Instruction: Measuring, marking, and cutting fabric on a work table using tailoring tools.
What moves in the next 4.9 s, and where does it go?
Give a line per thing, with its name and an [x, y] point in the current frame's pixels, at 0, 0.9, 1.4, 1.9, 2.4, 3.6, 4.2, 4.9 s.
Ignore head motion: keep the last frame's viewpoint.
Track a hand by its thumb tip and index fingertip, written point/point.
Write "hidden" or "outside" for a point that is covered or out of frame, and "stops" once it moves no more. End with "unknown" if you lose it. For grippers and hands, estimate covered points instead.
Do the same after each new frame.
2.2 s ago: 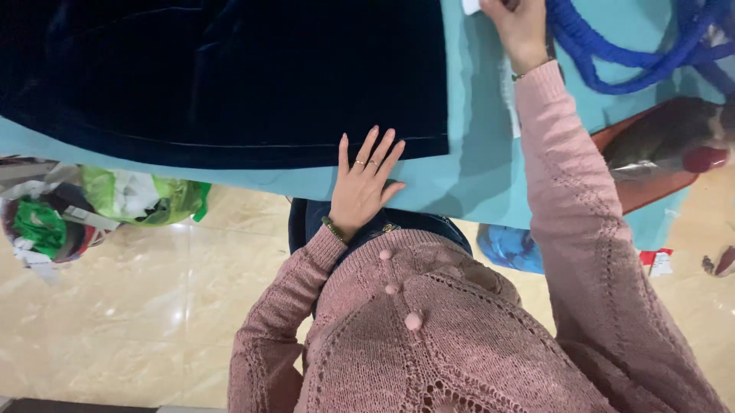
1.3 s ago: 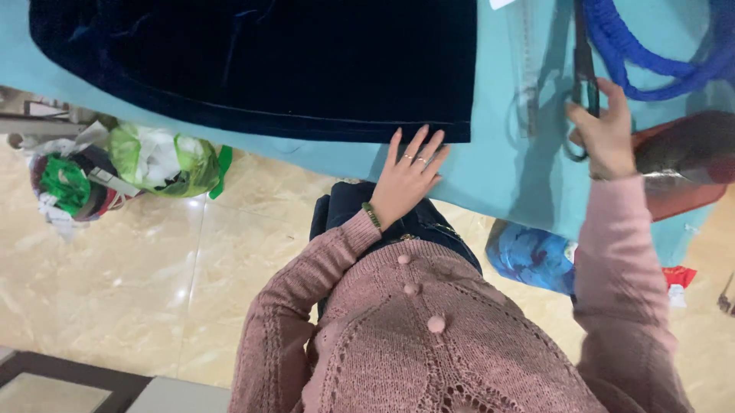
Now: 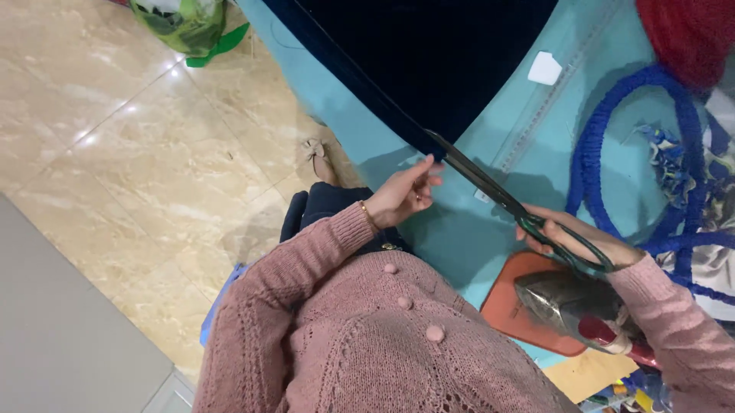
dark blue velvet fabric: [419, 52] [414, 54] [416, 53] [422, 50] [434, 46] [435, 14] [431, 1] outside
large black tailor's scissors: [517, 209] [499, 187] [496, 185] [468, 166] [447, 143] [399, 92] [372, 68] [350, 43]
left hand: [432, 158]/[444, 168] [438, 153]/[434, 171] [438, 154]/[436, 172] [439, 157]/[439, 175] [441, 157]/[441, 175] [436, 168]/[437, 186] [438, 170]/[439, 189] [445, 183]/[450, 197]
right hand: [550, 227]/[509, 237] [513, 212]/[498, 180] [512, 208]/[486, 180] [477, 179]/[463, 168] [457, 152]/[448, 146] [405, 97]/[404, 98] [379, 74]/[376, 96] [346, 44]/[355, 63]

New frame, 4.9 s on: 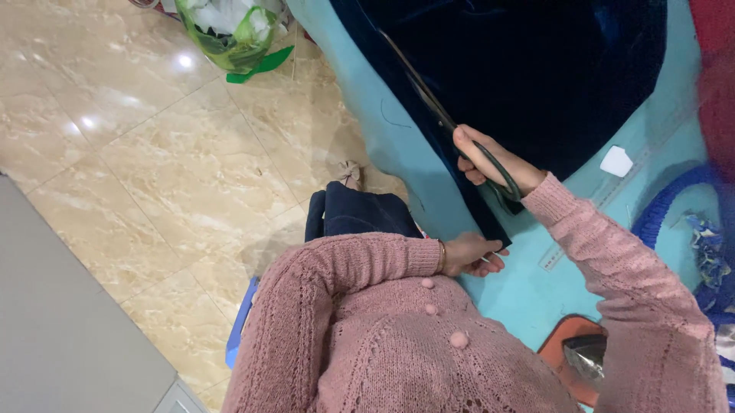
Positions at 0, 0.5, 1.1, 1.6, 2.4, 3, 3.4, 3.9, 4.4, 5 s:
dark blue velvet fabric: [517, 75] [518, 69] [495, 19] stops
large black tailor's scissors: [450, 124] [432, 101] [432, 100] [418, 80] [386, 46] [391, 59] [368, 18] outside [358, 18] [360, 24]
left hand: [504, 245]/[506, 257] [502, 254]/[504, 266] [476, 223]/[464, 234] [345, 28]/[343, 12] outside outside outside outside outside outside
right hand: [454, 130]/[445, 136] [437, 97]/[430, 113] [439, 98]/[427, 116] [425, 81]/[422, 100] [389, 59]/[395, 93] [394, 76]/[393, 90] [369, 36]/[371, 61] [351, 14]/[356, 41] [350, 26]/[358, 61] [356, 38]/[364, 72]

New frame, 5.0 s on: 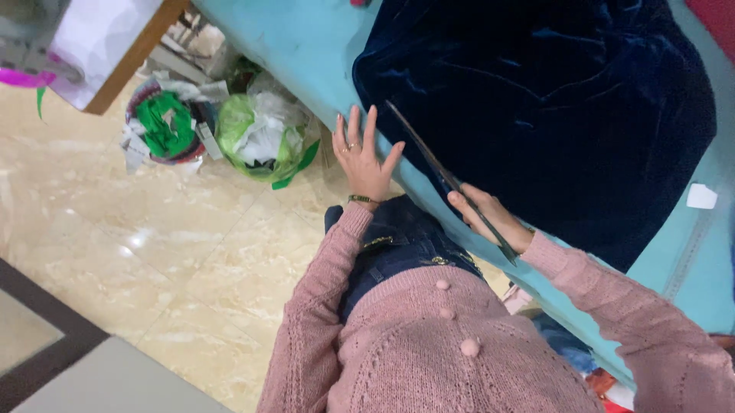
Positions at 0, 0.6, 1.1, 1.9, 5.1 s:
dark blue velvet fabric: [546, 120] [546, 120] [548, 119] [583, 122] outside
large black tailor's scissors: [450, 181] [553, 192] outside outside outside
white tailor's chalk: [702, 196] [702, 196] [702, 196] outside outside
left hand: [406, 142]/[374, 109] [387, 114]/[359, 88] [400, 84]/[386, 84] [510, 132]/[490, 159] outside
right hand: [451, 194]/[459, 210] [548, 224]/[541, 214] [721, 244]/outside [722, 189]/[731, 178] outside

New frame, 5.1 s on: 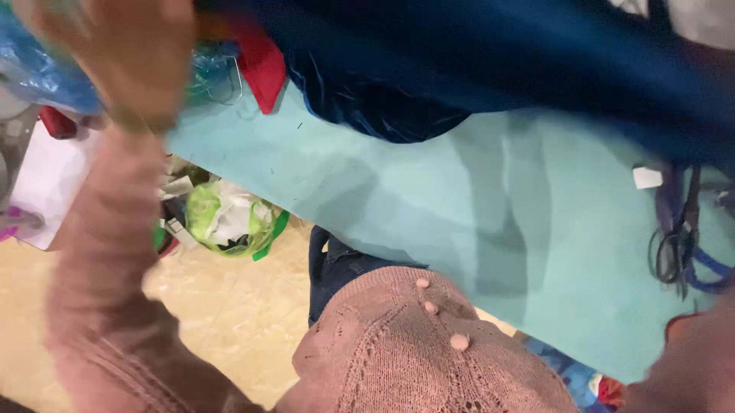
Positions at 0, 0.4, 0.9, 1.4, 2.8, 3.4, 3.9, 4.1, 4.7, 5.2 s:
dark blue velvet fabric: [448, 57] [441, 140] [431, 161] [428, 164] [489, 198] [513, 211] [509, 210] [504, 216] [508, 218] [510, 199]
left hand: [167, 27]/[175, 37] [244, 181]/[248, 187] [239, 200]/[247, 196] [277, 135]/[263, 131] [434, 224]/[436, 221] [436, 247]/[442, 241] [457, 247]/[463, 247] [498, 263]/[490, 260] [506, 261]/[495, 263] [443, 241]/[445, 241]
right hand: [684, 223]/[665, 197] [568, 259]/[558, 240] [550, 274]/[543, 248] [530, 210]/[543, 229] [522, 260]/[517, 251] [522, 274]/[522, 261] [529, 271]/[531, 257] [535, 268]/[536, 264] [526, 280]/[535, 261] [531, 266]/[527, 257]

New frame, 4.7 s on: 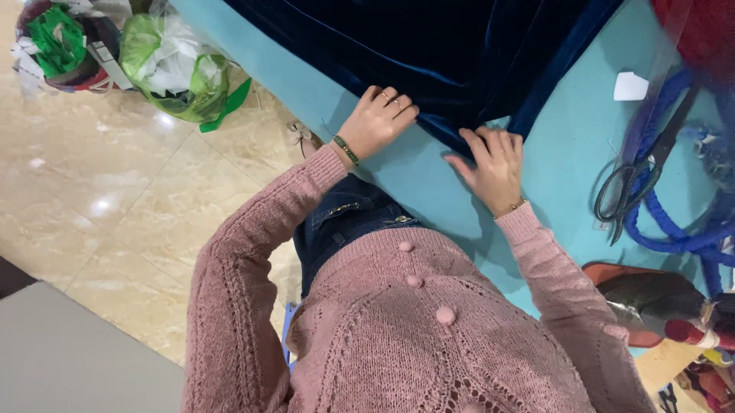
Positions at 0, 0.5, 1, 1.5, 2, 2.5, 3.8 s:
dark blue velvet fabric: [442, 57] [456, 36] [428, 22] [380, 17] outside outside [379, 13]
left hand: [421, 110]/[410, 115] [362, 81]/[362, 80] [252, 7]/[258, 2] [233, 8]/[243, 10] outside outside outside
right hand: [445, 154]/[462, 132] [459, 146]/[457, 131] [455, 149]/[456, 128] [452, 144]/[452, 122] [462, 132]/[463, 123] [495, 123]/[496, 104] [284, 81]/[291, 50]

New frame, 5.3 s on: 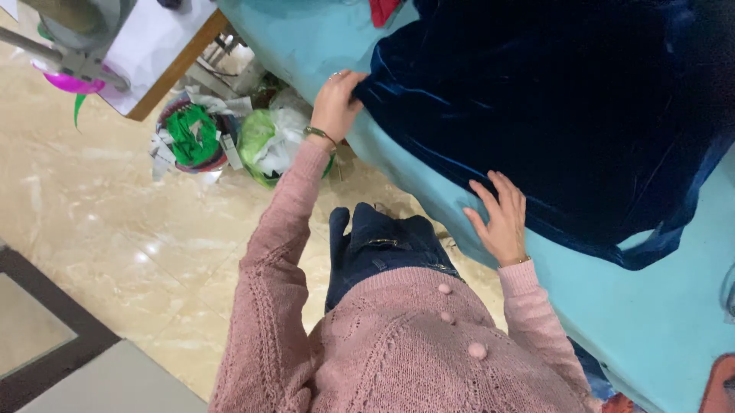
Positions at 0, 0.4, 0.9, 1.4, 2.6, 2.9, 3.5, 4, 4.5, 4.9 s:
dark blue velvet fabric: [551, 115] [552, 114] [541, 120] [537, 127] [537, 127] [537, 127] [539, 117] [541, 120] stops
left hand: [355, 103]/[367, 78] [351, 91]/[366, 67] [334, 91]/[333, 75] [441, 188]/[449, 154] [401, 154]/[398, 132] [386, 153]/[381, 132] [395, 156]/[393, 135] [392, 151]/[390, 133] [385, 114]/[375, 114] [376, 115]/[374, 117]
right hand: [466, 208]/[473, 183] [465, 207]/[473, 180] [463, 207]/[472, 178] [473, 158]/[460, 142] [460, 188]/[459, 170] [427, 165]/[427, 152] [402, 129]/[399, 126] [425, 120]/[417, 104] [412, 146]/[419, 140] [417, 143]/[423, 145]

